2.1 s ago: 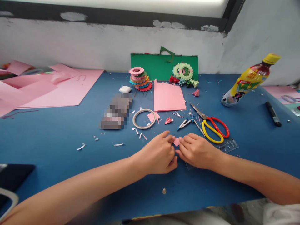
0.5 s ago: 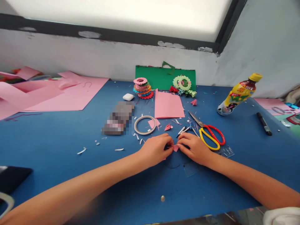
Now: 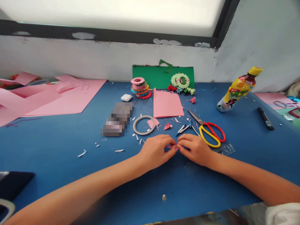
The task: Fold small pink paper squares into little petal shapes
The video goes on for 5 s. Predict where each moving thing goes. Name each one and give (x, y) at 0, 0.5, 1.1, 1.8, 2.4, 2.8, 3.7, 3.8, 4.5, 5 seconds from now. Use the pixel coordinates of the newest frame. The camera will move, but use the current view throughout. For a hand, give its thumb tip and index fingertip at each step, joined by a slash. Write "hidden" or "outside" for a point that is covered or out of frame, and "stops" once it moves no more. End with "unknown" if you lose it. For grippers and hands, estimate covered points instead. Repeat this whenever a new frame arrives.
small pink folded paper: (177, 146) (178, 142) (176, 146) (178, 139) (181, 139) (180, 139) (180, 139) (179, 141) (177, 149) (176, 152)
left hand: (175, 147)/(175, 148) (169, 138)/(171, 139) (175, 148)/(175, 150) (172, 141)/(175, 140) (175, 146)/(180, 140) (173, 143)/(179, 135) (176, 146)/(179, 139) (176, 146)/(179, 141) (175, 149)/(177, 146) (174, 147)/(172, 147)
right hand: (179, 147)/(177, 148) (183, 141)/(182, 145) (181, 147)/(177, 147) (184, 137)/(181, 137) (178, 142)/(177, 146) (179, 141)/(173, 141) (177, 143)/(178, 146) (178, 145)/(179, 149) (179, 143)/(174, 143) (177, 147)/(175, 148)

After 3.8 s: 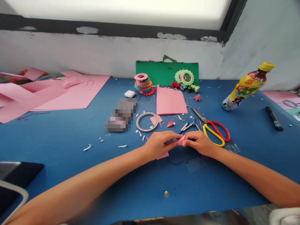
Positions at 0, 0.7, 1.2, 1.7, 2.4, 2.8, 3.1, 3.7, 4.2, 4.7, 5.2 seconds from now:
small pink folded paper: (182, 139) (180, 147) (179, 149) (179, 148) (178, 148) (178, 148) (178, 148) (178, 148) (178, 148) (178, 147) (178, 141)
left hand: (179, 144)/(183, 138) (178, 146)/(181, 143) (177, 144)/(176, 145) (172, 145)/(177, 146) (171, 144)/(174, 147) (171, 146)/(171, 148) (170, 147)/(169, 147) (171, 149)/(172, 148) (164, 149)/(166, 152) (174, 147)/(168, 148) (174, 145)/(175, 144)
right hand: (181, 143)/(182, 147) (182, 141)/(177, 140) (180, 145)/(178, 145) (183, 146)/(178, 145) (184, 147)/(180, 147) (184, 147)/(181, 148) (183, 147)/(182, 148) (183, 147)/(180, 146) (185, 145)/(188, 148) (182, 150)/(179, 145) (184, 145)/(180, 146)

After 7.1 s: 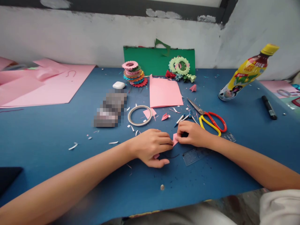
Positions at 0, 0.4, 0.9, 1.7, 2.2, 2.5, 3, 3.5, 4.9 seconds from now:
left hand: (168, 161)/(173, 151) (174, 163)/(176, 147) (177, 162)/(170, 151) (174, 157)/(177, 148) (169, 157)/(174, 153) (172, 146)/(178, 141) (173, 143)/(173, 142) (172, 145)/(172, 146) (170, 140)/(173, 141)
right hand: (177, 137)/(182, 139) (176, 137)/(182, 139) (178, 140)/(179, 138) (179, 140)/(179, 136) (183, 138)/(180, 135) (185, 137)/(180, 136) (180, 141)/(178, 139) (175, 145)/(177, 139) (179, 141)/(176, 140)

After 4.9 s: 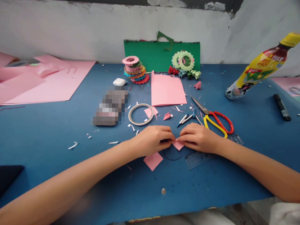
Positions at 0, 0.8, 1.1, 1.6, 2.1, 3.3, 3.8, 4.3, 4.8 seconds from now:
small pink folded paper: (178, 144) (178, 144) (178, 145) (179, 143) (179, 140) stops
left hand: (172, 141)/(175, 142) (170, 149)/(173, 145) (171, 150)/(173, 145) (168, 150)/(173, 147) (171, 149)/(176, 147) (170, 158)/(182, 148) (170, 157)/(180, 149) (170, 158)/(180, 147) (170, 161)/(177, 153)
right hand: (182, 143)/(178, 141) (183, 143)/(180, 144) (182, 144)/(178, 143) (188, 144)/(184, 141) (187, 143)/(181, 145) (180, 138)/(181, 139) stops

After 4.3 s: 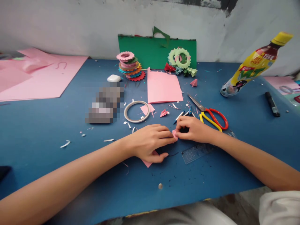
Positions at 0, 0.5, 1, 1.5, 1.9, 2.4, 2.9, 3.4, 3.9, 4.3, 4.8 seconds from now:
left hand: (167, 154)/(177, 143) (166, 157)/(174, 148) (168, 156)/(177, 147) (166, 155)/(176, 147) (167, 155)/(176, 144) (169, 157)/(175, 146) (162, 162)/(173, 152) (174, 140)/(177, 134) (174, 141)/(172, 135) (175, 140)/(174, 135) (172, 141)/(170, 141)
right hand: (176, 133)/(178, 135) (176, 133)/(179, 135) (176, 133)/(179, 135) (177, 134)/(178, 134) (177, 134)/(179, 134) (178, 137)/(179, 135) (181, 134)/(180, 133) (184, 133)/(179, 134) (178, 137)/(178, 137) (182, 138)/(179, 140) (183, 140)/(180, 141)

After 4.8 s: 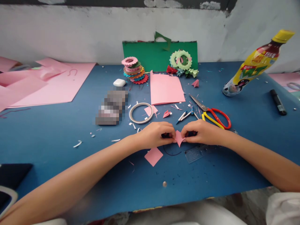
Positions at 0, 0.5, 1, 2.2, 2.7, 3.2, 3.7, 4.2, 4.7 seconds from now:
small pink folded paper: (179, 138) (178, 142) (177, 131) (176, 134) (176, 126) (177, 128) (178, 129) (180, 133) (178, 130)
left hand: (175, 141)/(173, 141) (173, 143)/(173, 144) (172, 132)/(174, 131) (174, 135)/(174, 135) (174, 130)/(176, 126) (179, 132)/(178, 131) (179, 131)/(176, 135) (180, 134)/(178, 136) (176, 133)/(180, 130)
right hand: (185, 139)/(182, 140) (184, 145)/(184, 145) (183, 132)/(180, 133) (178, 135)/(177, 135) (181, 129)/(177, 128) (179, 128)/(177, 127) (179, 133)/(178, 131) (180, 137)/(180, 134) (181, 133)/(181, 133)

